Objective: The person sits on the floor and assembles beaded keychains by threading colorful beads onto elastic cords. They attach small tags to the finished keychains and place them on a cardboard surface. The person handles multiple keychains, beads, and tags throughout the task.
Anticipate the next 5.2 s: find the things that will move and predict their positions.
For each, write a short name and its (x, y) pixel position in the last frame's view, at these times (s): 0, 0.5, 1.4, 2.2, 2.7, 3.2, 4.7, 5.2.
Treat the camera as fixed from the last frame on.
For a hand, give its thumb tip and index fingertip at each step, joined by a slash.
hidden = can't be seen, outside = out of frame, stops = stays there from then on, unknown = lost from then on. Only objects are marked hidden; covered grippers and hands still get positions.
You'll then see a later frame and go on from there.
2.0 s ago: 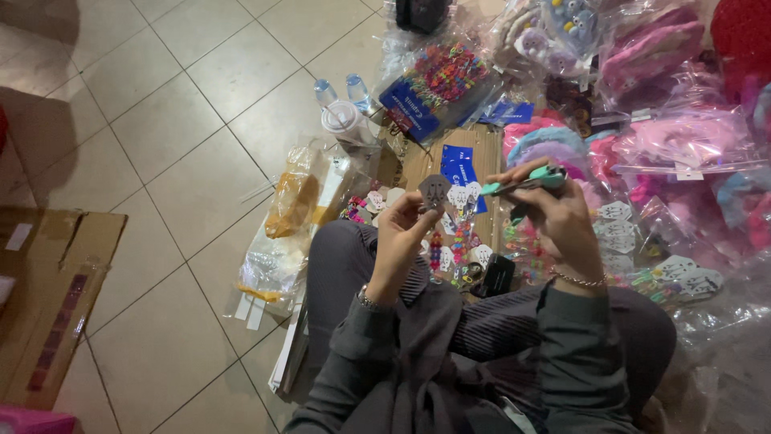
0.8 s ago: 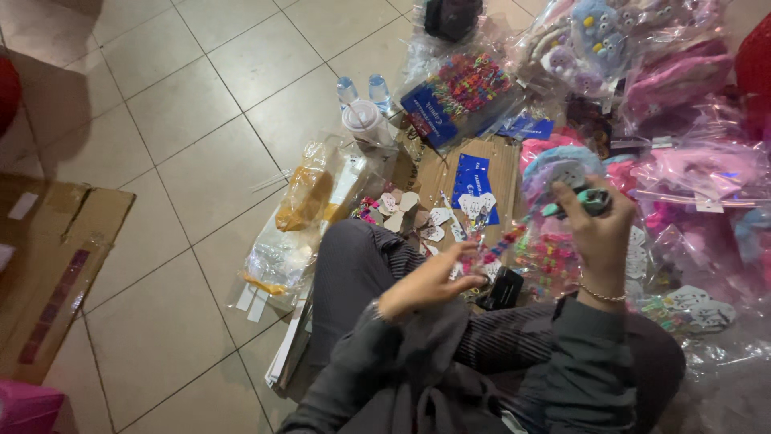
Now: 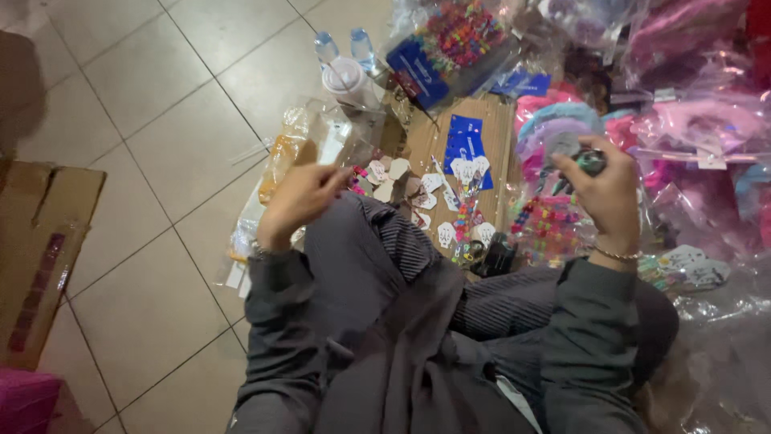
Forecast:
mint green stapler: (585, 163) (497, 179) hidden (474, 224) stops
colorful beaded keychain with tag: (534, 199) (462, 206) (443, 218) stops
pink and blue beaded keychain with tag: hidden hidden hidden (352, 182) (426, 195) (538, 195) (464, 190) (448, 210)
clear plastic sleeve: hidden hidden hidden hidden hidden hidden (242, 223) (301, 181)
left hand: (352, 173)/(354, 190) (316, 201)/(308, 194) (277, 223)/(273, 216) (281, 213)/(274, 208) (285, 201)/(275, 194) (273, 205)/(269, 199) (228, 220)/(218, 220) (323, 182)/(287, 150)
right hand: (557, 156)/(567, 148) (481, 178)/(488, 170) (447, 204)/(449, 186) (366, 173)/(358, 169) (424, 179)/(431, 163) (537, 165)/(539, 165) (463, 191)/(469, 190) (452, 204)/(462, 202)

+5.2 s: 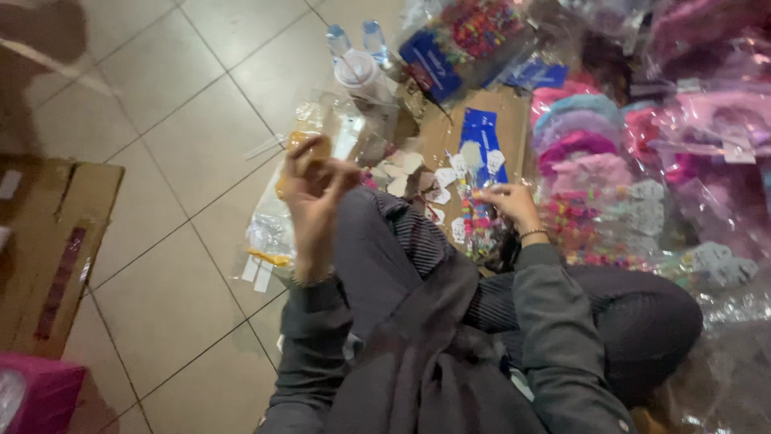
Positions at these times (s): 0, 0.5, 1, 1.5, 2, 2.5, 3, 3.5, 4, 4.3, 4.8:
pink and blue beaded keychain with tag: (470, 200) (492, 188) (478, 253) (526, 201) (511, 204) (473, 240) (492, 246) (496, 214) (527, 105) (500, 119) (440, 108)
clear plastic sleeve: (331, 169) (389, 175) (474, 217) (364, 150) (378, 199) (462, 242) (466, 252) (450, 242) (419, 213) stops
left hand: (354, 169)/(316, 137) (408, 181)/(390, 157) (465, 211)/(474, 205) (361, 160)/(347, 138) (366, 218)/(361, 183) (466, 260)/(470, 224) (465, 260)/(464, 228) (445, 237)/(443, 222) (414, 212)/(408, 198) stops
right hand: (475, 195)/(484, 192) (488, 169)/(491, 168) (478, 249)/(475, 240) (512, 194)/(513, 183) (510, 203)/(510, 198) (471, 246)/(471, 237) (493, 238)/(494, 232) (487, 224)/(487, 204) (534, 107)/outside (505, 70)/outside (443, 59)/outside

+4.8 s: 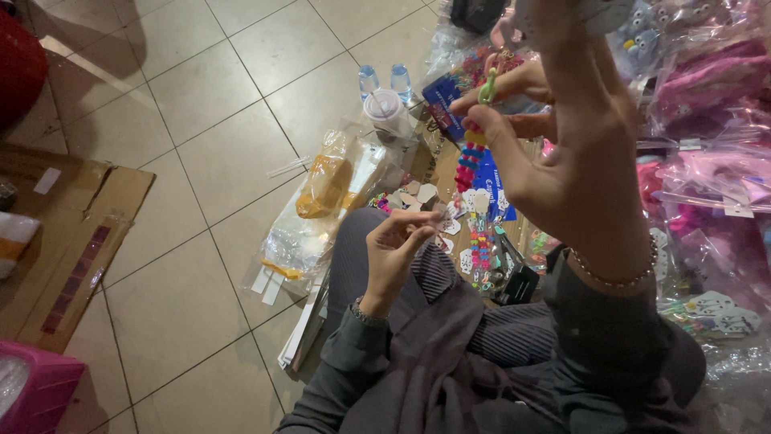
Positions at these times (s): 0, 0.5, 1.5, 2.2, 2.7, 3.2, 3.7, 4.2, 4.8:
pink and blue beaded keychain with tag: (476, 135) (459, 137) (437, 189) (459, 191) (461, 197) (461, 209) (464, 213) (463, 214) (477, 224)
clear plastic sleeve: (438, 231) (437, 232) (436, 237) (451, 232) (452, 232) (455, 233) (456, 234) (457, 234) (470, 236)
left hand: (433, 230)/(431, 219) (432, 230)/(430, 219) (437, 224)/(432, 214) (455, 220)/(447, 207) (451, 220)/(445, 207) (457, 224)/(450, 209) (458, 224)/(450, 210) (460, 224)/(452, 208) (475, 233)/(466, 215)
right hand: (479, 99)/outside (463, 95)/outside (435, 164)/(437, 75) (452, 178)/(453, 104) (464, 154)/(456, 124) (464, 195)/(441, 148) (472, 177)/(453, 142) (468, 187)/(478, 149) (490, 194)/(500, 147)

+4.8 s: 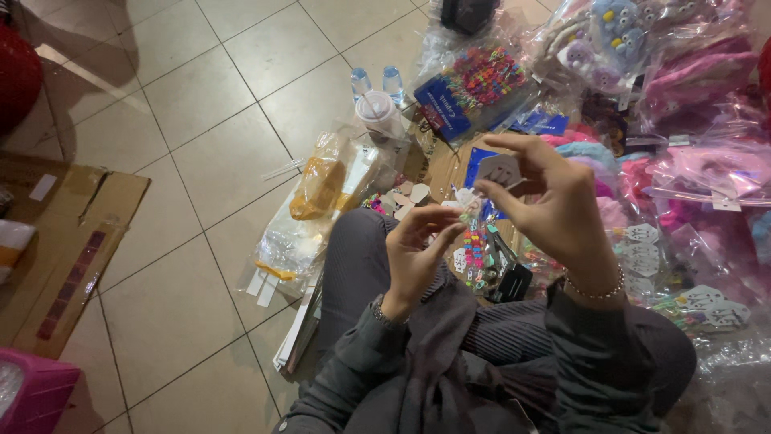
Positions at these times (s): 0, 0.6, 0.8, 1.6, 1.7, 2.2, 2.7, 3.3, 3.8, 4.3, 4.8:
pink and blue beaded keychain with tag: (464, 221) (487, 234) (486, 243) (481, 261) (480, 261) (492, 255) (483, 250) (471, 259) (458, 257) (455, 223) (437, 212)
clear plastic sleeve: (458, 233) (479, 243) (480, 251) (472, 276) (470, 276) (479, 270) (470, 264) (463, 271) (449, 272) (455, 237) (439, 230)
left hand: (463, 230)/(454, 212) (486, 243)/(480, 223) (498, 249)/(490, 221) (498, 259)/(493, 236) (497, 260)/(493, 233) (495, 265)/(501, 240) (489, 255)/(492, 230) (480, 247)/(477, 231) (478, 236)/(472, 230) (457, 187)/(454, 180) (436, 160)/(431, 154)
right hand: (475, 191)/(484, 144) (508, 206)/(524, 160) (507, 211)/(529, 174) (507, 224)/(523, 174) (506, 230)/(523, 176) (521, 217)/(547, 166) (516, 222)/(538, 176) (488, 228)/(495, 193) (479, 222)/(490, 191) (474, 265)/(464, 220) (450, 263)/(439, 253)

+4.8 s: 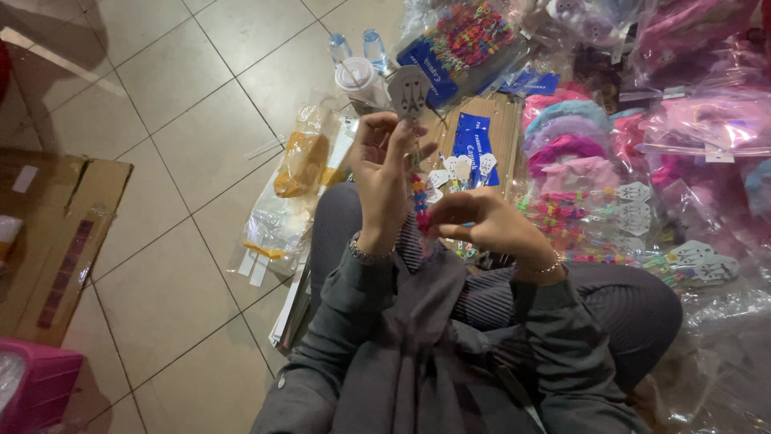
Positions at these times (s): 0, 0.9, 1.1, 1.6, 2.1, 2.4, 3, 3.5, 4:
mint green stapler: hidden (500, 161) (518, 149) (493, 168) (485, 168) (483, 169) (512, 159) (444, 202) (535, 157)
pink and blue beaded keychain with tag: (417, 181) (418, 193) (430, 191) (446, 188) (438, 198) (438, 197) (391, 197) (407, 194) (506, 149)
clear plastic sleeve: (419, 199) (409, 209) hidden hidden hidden hidden (392, 212) (411, 212) (499, 168)
left hand: (410, 124)/(405, 118) (439, 159)/(432, 152) (447, 165)/(441, 156) (461, 177)/(454, 165) (457, 183)/(453, 172) (467, 195)/(453, 179) (389, 159)/(394, 152) (394, 150)/(398, 138) (275, 197)/(258, 197)
right hand: (434, 234)/(423, 223) (486, 178)/(494, 171) (502, 179)/(505, 148) (482, 192)/(490, 154) (471, 185)/(481, 159) (466, 183)/(479, 159) (510, 164)/(508, 147) (414, 209)/(413, 195) (497, 154)/(506, 147)

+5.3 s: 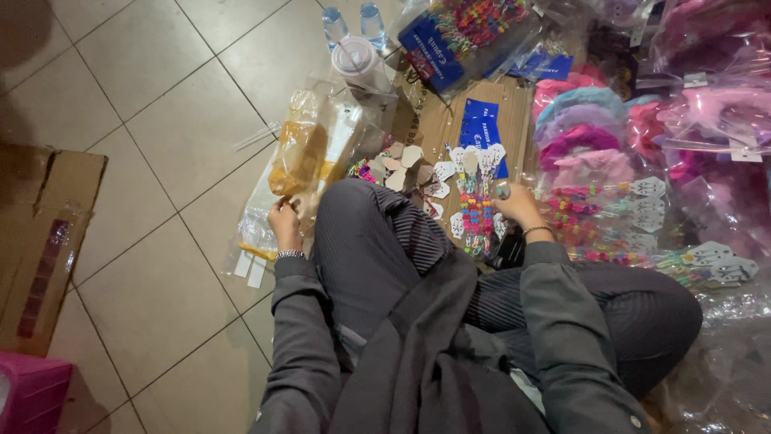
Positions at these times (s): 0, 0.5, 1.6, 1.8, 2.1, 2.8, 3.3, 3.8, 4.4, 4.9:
mint green stapler: (504, 190) (470, 199) (481, 198) (480, 198) (479, 198) (478, 197) hidden hidden (498, 223) (498, 223)
clear plastic sleeve: hidden hidden hidden hidden hidden (286, 200) (253, 210) (487, 222) (424, 207) (394, 212)
bunch of bagged beaded keychains: (477, 203) (478, 191) (489, 197) (490, 198) (490, 199) (490, 196) (487, 190) (487, 193) stops
left hand: (286, 201)/(287, 195) (292, 190)/(283, 184) (314, 188)/(298, 186) (309, 185)/(293, 184) (301, 188)/(289, 186) (295, 191)/(290, 187) (247, 205)/(244, 208) (478, 235)/(486, 232) (411, 211)/(410, 199) (379, 218)/(371, 189)
right hand: (486, 205)/(496, 201) (456, 213)/(475, 201) (477, 205)/(496, 194) (476, 206)/(494, 195) (473, 205)/(492, 196) (473, 204)/(493, 194) (478, 204)/(494, 190) (514, 221)/(460, 156) (554, 179)/(554, 167) (532, 189)/(526, 185)

